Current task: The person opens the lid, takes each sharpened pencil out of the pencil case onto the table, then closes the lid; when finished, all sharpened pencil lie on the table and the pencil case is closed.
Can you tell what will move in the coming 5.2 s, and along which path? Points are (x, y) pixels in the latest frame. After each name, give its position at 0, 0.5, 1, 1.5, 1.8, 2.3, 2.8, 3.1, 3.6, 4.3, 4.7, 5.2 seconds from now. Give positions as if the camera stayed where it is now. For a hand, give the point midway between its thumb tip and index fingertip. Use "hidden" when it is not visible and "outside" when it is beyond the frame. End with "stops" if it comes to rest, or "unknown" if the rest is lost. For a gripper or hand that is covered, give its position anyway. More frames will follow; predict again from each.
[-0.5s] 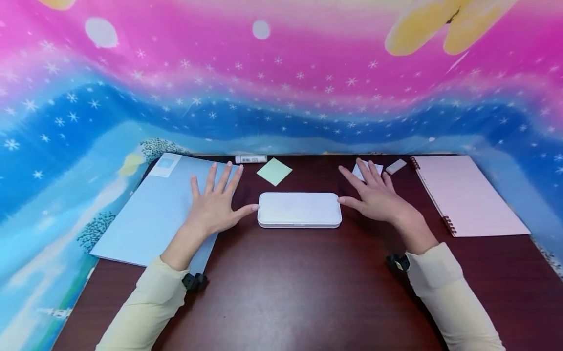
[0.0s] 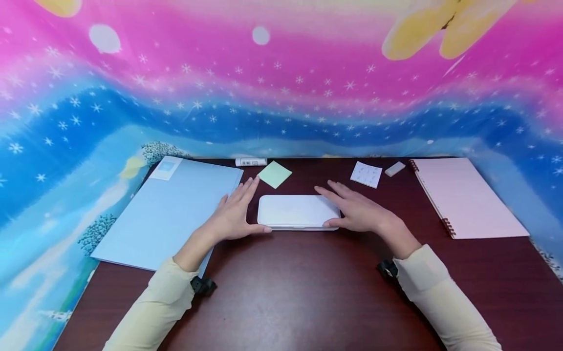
right hand: (315, 206) (315, 213) (314, 212) (315, 210) (318, 198) (316, 168) (312, 168) (310, 176) (311, 173) (312, 200) (309, 207) (310, 211)

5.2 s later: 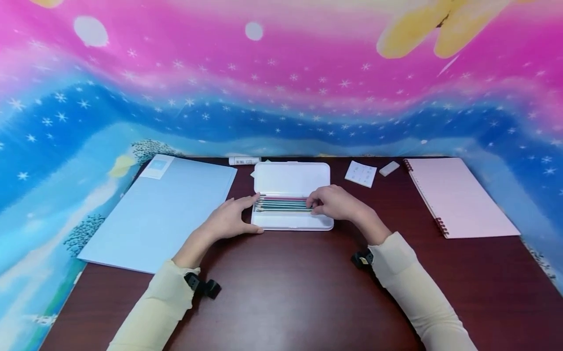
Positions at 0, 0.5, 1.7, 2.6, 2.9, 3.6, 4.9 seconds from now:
green pencil: (290, 208) (300, 205) (374, 194) (369, 198) (369, 198) hidden (369, 195)
yellow pencil: hidden hidden (292, 209) (292, 209) (292, 209) (292, 209) (304, 202)
right hand: (305, 211) (323, 202) (386, 197) (380, 197) (380, 197) (336, 192) (308, 202)

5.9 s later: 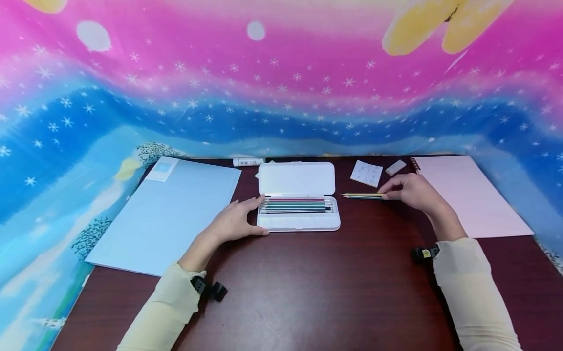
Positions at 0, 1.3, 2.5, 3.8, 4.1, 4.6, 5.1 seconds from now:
yellow pencil: (296, 212) (296, 212) (296, 212) (309, 203) (336, 196) (370, 192) (373, 198)
right hand: (376, 195) (372, 196) (311, 210) (319, 203) (344, 195) (380, 193) (382, 198)

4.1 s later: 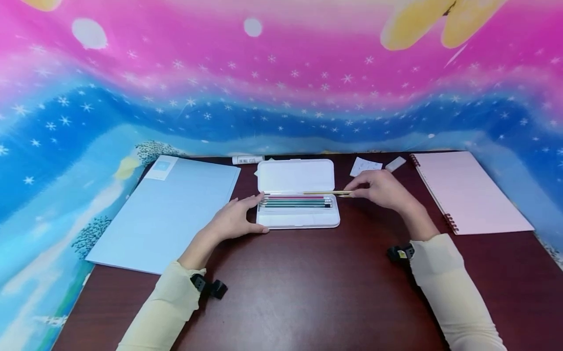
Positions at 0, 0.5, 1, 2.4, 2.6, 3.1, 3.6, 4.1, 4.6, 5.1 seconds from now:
yellow pencil: (335, 193) (370, 189) (372, 195) (372, 197) (380, 196) stops
dark blue pencil: hidden hidden hidden hidden (296, 207) (296, 207) (295, 207) (302, 196) (350, 184) (376, 187)
right hand: (344, 193) (380, 191) (382, 195) (375, 194) (360, 191) (305, 213) (308, 210) (320, 197) (364, 186) (390, 190)

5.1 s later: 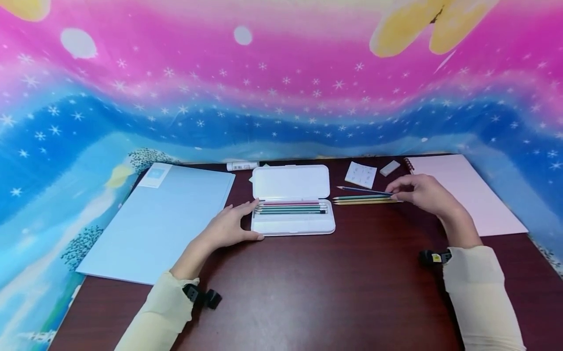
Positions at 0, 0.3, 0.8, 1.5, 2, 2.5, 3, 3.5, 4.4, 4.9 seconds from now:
dark blue pencil: (369, 191) (371, 197) (369, 202) (367, 204) (373, 206) stops
dark green pencil: (292, 212) (292, 212) (292, 212) (292, 212) (292, 212) (292, 212) (290, 211) (294, 208) (363, 195) (370, 197)
right hand: (385, 194) (388, 198) (385, 201) (382, 201) (370, 191) (313, 206) (303, 217) (310, 208) (377, 196) (388, 200)

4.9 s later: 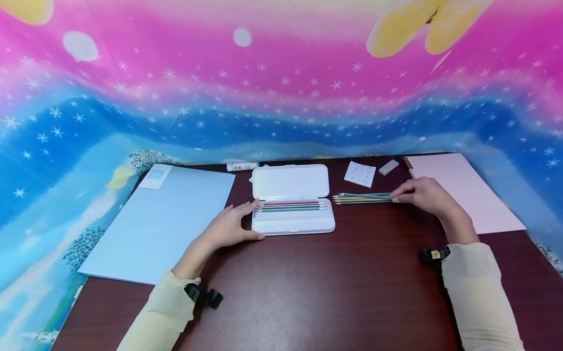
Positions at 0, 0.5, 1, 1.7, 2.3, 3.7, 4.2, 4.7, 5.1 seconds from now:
teal pencil: (292, 209) (292, 209) (292, 209) (292, 209) (293, 209) (357, 196) (369, 203) (370, 208) (371, 208)
right hand: (387, 198) (387, 201) (386, 203) (354, 192) (308, 210) (372, 196) (388, 201) stops

